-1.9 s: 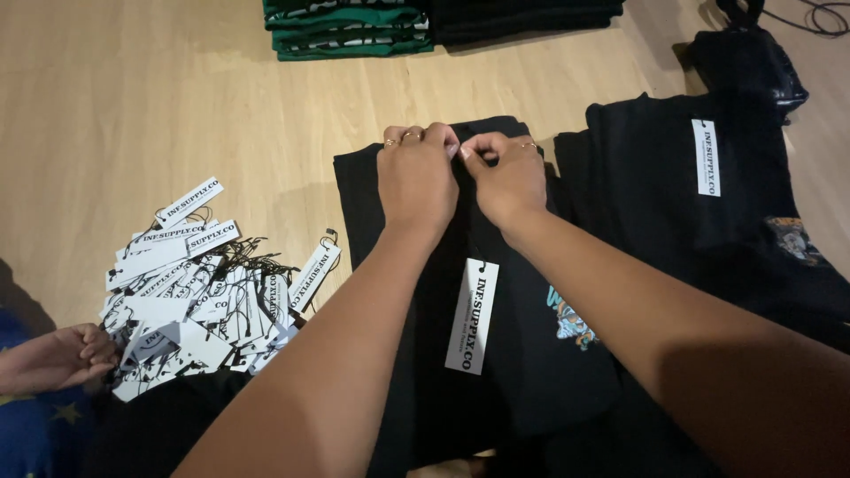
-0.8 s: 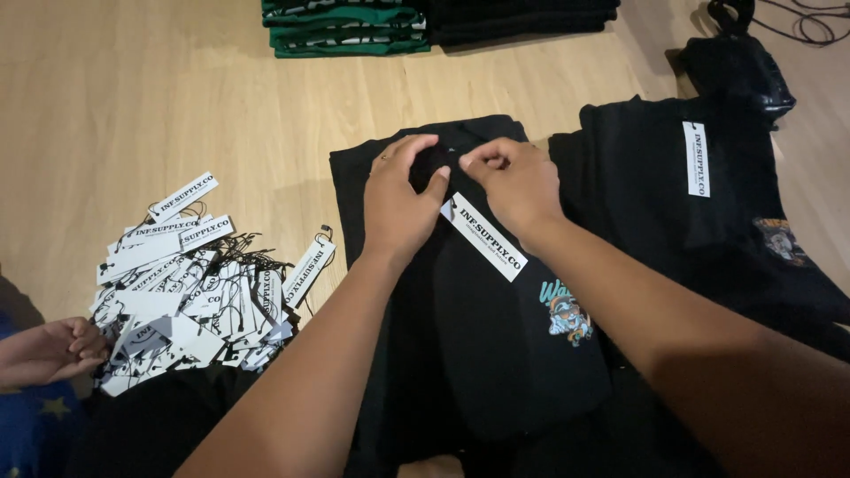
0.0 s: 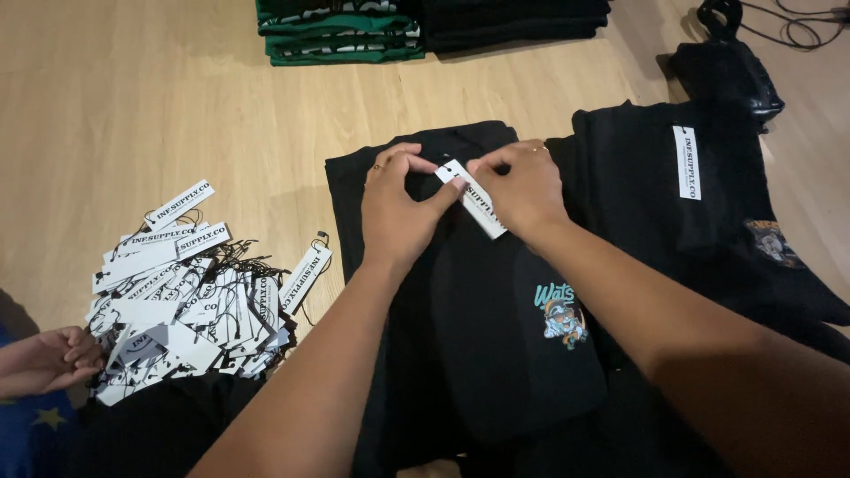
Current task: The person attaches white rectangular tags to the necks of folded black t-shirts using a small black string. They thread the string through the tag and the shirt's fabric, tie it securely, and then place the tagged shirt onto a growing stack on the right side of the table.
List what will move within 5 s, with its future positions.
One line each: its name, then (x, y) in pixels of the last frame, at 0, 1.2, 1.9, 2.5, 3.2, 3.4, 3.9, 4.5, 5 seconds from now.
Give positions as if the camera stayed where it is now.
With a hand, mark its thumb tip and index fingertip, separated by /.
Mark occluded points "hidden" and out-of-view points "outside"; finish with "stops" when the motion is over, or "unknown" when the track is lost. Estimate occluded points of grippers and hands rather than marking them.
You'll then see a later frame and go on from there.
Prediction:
white rectangular tag with black string: (471, 199) (444, 192) hidden hidden hidden hidden hidden (436, 199) (436, 199)
left hand: (459, 184)/(436, 175) (466, 193)/(461, 176) (457, 201)/(460, 189) (462, 202)/(471, 185) (462, 192)/(465, 182) (458, 189)/(462, 182) (459, 191)/(463, 178) (396, 185)/(413, 143) (403, 175)/(386, 143)
right hand: (480, 170)/(478, 169) (483, 177)/(483, 178) (464, 174)/(460, 170) (475, 189)/(478, 190) (480, 200)/(472, 192) (470, 191)/(480, 204) (465, 189)/(483, 213) (485, 147)/(489, 130) (433, 162)/(449, 138)

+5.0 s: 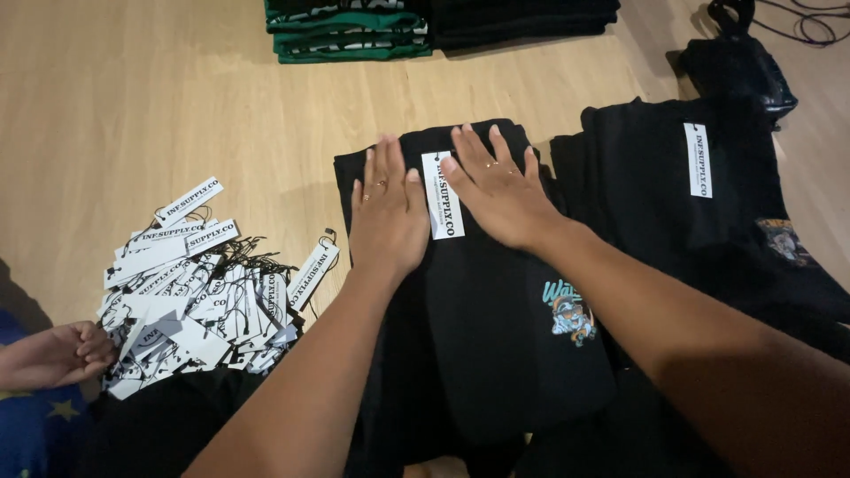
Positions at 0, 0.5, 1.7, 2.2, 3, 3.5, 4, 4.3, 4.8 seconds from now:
white rectangular tag with black string: (442, 195) (442, 195) (452, 200) (460, 206) (456, 164) (464, 207) stops
left hand: (411, 172)/(393, 140) (364, 177)/(339, 165) (450, 176)/(435, 155) (462, 190)/(462, 186) (468, 198)/(468, 188) (469, 193)/(436, 155) (474, 256)/(443, 202) (487, 278)/(432, 214) (494, 327)/(472, 267)
right hand: (441, 159)/(456, 135) (519, 153)/(535, 146) (480, 158)/(480, 162) (490, 173)/(488, 171) (486, 171)/(473, 184) (487, 200)/(486, 168) (485, 257)/(472, 205) (492, 257)/(491, 205) (504, 288)/(496, 260)

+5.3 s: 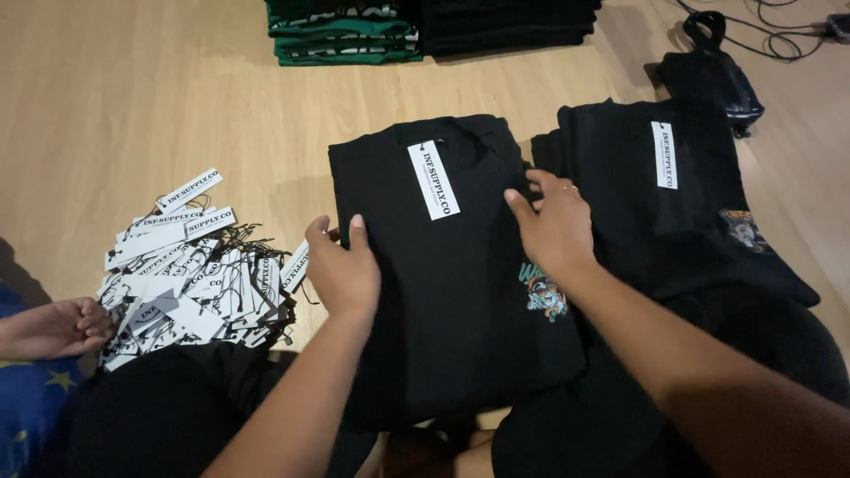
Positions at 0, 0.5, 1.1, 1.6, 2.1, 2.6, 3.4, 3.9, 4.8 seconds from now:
left hand: (358, 220)/(326, 221) (363, 216)/(346, 220) (457, 189)/(431, 156) (461, 195)/(438, 158) (463, 197)/(439, 157) (463, 199)/(439, 159) (426, 186)/(423, 152) (423, 177)/(423, 173) (442, 153)/(436, 163)
right hand: (512, 195)/(527, 178) (527, 197)/(543, 195) (469, 186)/(448, 162) (469, 175)/(471, 172) (476, 181)/(473, 175) (469, 184)/(474, 180) (469, 169)/(471, 165) (456, 164)/(467, 175) (480, 170)/(482, 172)

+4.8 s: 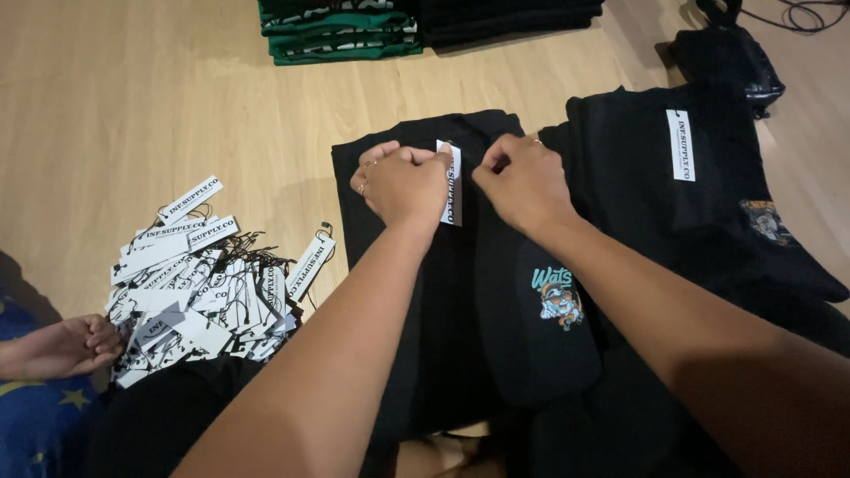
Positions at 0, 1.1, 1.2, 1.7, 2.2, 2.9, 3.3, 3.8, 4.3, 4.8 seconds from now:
left hand: (445, 153)/(439, 163) (473, 187)/(438, 177) (472, 195)/(438, 180) (462, 184)/(440, 180) (461, 180)/(439, 179) (411, 150)/(417, 148) (369, 176)/(338, 165) (382, 168)/(373, 145) (441, 177)/(412, 148) (449, 197)/(427, 172)
right hand: (485, 169)/(487, 171) (481, 168)/(476, 160) (484, 170)/(481, 167) (483, 171)/(482, 177) (472, 195)/(472, 199) (508, 142)/(508, 133) (509, 134)/(520, 131) (498, 141)/(507, 124) (463, 166)/(461, 132) (478, 189)/(473, 177)

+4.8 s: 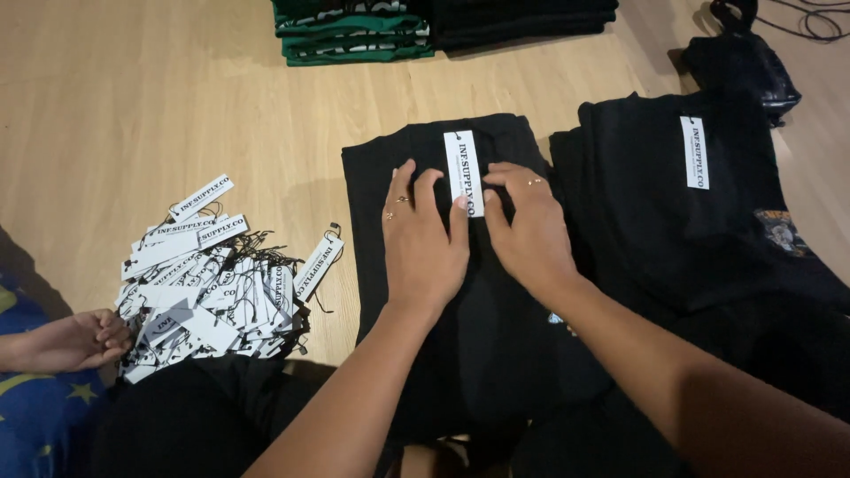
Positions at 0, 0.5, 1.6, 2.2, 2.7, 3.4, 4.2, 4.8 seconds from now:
left hand: (460, 200)/(438, 175) (454, 186)/(440, 185) (449, 189)/(435, 182) (451, 187)/(439, 179) (457, 186)/(444, 182) (455, 176)/(445, 187) (455, 176)/(447, 182) (450, 162)/(441, 183)
right hand: (489, 192)/(483, 181) (479, 172)/(469, 175) (493, 175)/(497, 182) (481, 174)/(475, 173) (472, 176)/(484, 196) (471, 225)/(475, 210) (465, 229)/(488, 227) (465, 226)/(493, 204)

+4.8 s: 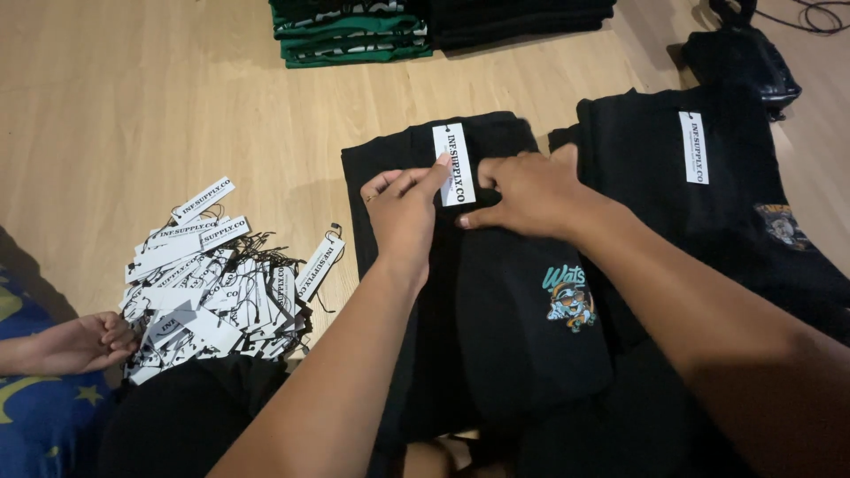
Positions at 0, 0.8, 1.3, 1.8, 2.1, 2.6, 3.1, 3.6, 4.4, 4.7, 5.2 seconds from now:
white rectangular tag with black string: (454, 165) (466, 188) stops
left hand: (449, 160)/(440, 182) (469, 185)/(446, 198) (445, 188)/(418, 163) (437, 188)/(402, 168) (428, 186)/(402, 167) (432, 206)/(397, 183) (386, 207)/(366, 197) (372, 202)/(362, 211) (402, 195)/(356, 209) (368, 209)/(352, 213) (372, 255)/(357, 258)
right hand: (465, 224)/(492, 202) (495, 172)/(479, 142) (461, 188)/(453, 159) (456, 181)/(481, 145) (471, 165)/(495, 134) (463, 207)/(508, 162) (533, 185)/(546, 171) (535, 173)/(550, 172) (515, 165)/(543, 180) (542, 165)/(545, 187) (545, 216)/(559, 208)

